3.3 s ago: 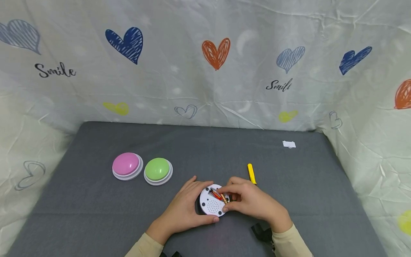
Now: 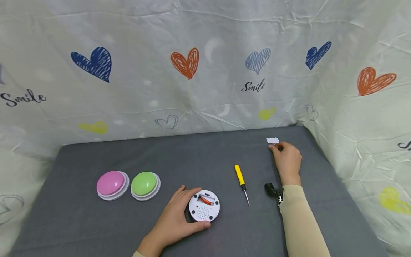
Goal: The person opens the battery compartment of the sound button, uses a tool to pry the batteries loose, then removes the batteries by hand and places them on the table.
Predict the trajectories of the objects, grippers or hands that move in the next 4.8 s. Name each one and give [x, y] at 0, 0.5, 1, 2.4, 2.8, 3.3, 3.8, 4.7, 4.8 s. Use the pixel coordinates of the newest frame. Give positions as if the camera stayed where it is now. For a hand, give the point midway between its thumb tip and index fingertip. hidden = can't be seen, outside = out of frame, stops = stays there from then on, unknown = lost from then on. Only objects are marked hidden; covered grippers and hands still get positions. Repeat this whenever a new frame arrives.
orange and black battery: [205, 201] [205, 201] [205, 201] hidden [203, 201] [203, 199] [203, 197] [204, 189] [208, 184]
right hand: [259, 145] [259, 144] [228, 149] [191, 200] [191, 199] [191, 197] [191, 197] [193, 190] [197, 185]

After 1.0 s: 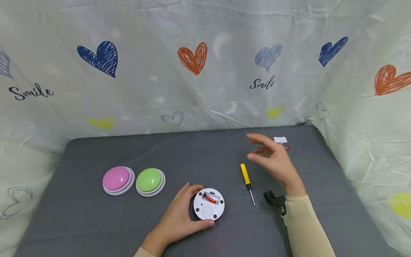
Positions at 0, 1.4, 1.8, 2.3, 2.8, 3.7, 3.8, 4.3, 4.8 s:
orange and black battery: [210, 199] hidden [208, 200] [208, 197] [208, 196] [209, 188] [213, 183] [257, 155] [282, 153]
right hand: [234, 147] [196, 198] [195, 197] [195, 195] [195, 195] [198, 188] [202, 183] [243, 157] [268, 152]

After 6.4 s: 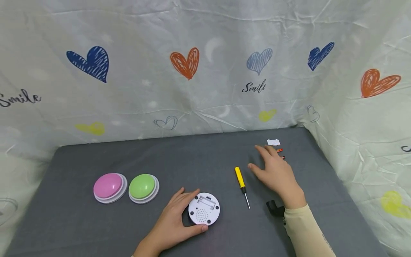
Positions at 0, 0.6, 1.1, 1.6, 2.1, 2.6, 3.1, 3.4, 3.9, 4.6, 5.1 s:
black sound button with white base: [204, 209] [203, 209] [203, 210] [202, 203] [205, 184] [212, 168] [225, 155] [233, 148] [247, 144] stops
left hand: [192, 205] [191, 206] [192, 205] [190, 199] [194, 180] [199, 164] [212, 152] [220, 145] [233, 141] [236, 141] [228, 141]
right hand: [239, 155] [207, 179] [187, 210] [191, 202] [194, 182] [200, 167] [213, 154] [220, 147] [233, 143] stops

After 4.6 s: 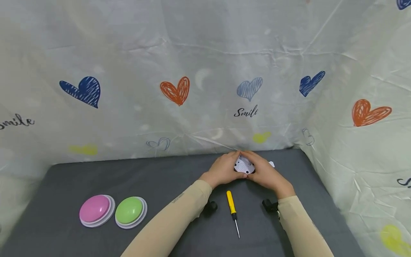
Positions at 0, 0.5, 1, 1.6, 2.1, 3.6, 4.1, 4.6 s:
green sound button with white base: [130, 212] [130, 212] [130, 212] [130, 212] [127, 216] [149, 211] [170, 209] [184, 209]
left hand: [230, 161] [221, 161] [193, 177] [137, 197] [114, 213] [134, 209] [157, 205] [173, 206]
right hand: [228, 162] [229, 165] [203, 173] [143, 197] [117, 211] [135, 210] [157, 206] [172, 206]

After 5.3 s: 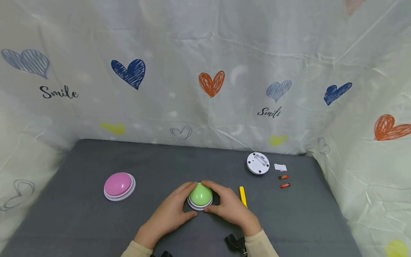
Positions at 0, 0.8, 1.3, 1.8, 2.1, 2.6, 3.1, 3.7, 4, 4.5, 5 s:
left hand: [186, 194] [186, 193] [186, 191] [187, 189] [187, 187] [186, 184] [182, 180] [187, 188] [188, 191] stops

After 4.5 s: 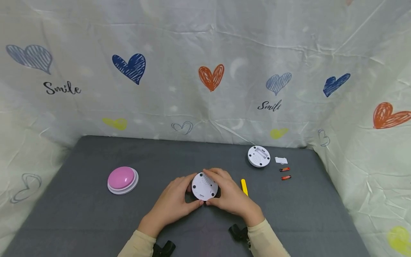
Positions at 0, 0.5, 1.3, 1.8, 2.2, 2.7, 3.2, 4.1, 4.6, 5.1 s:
right hand: [193, 184] [194, 188] [191, 192] [191, 194] [192, 193] [192, 193] [191, 194] [192, 196] stops

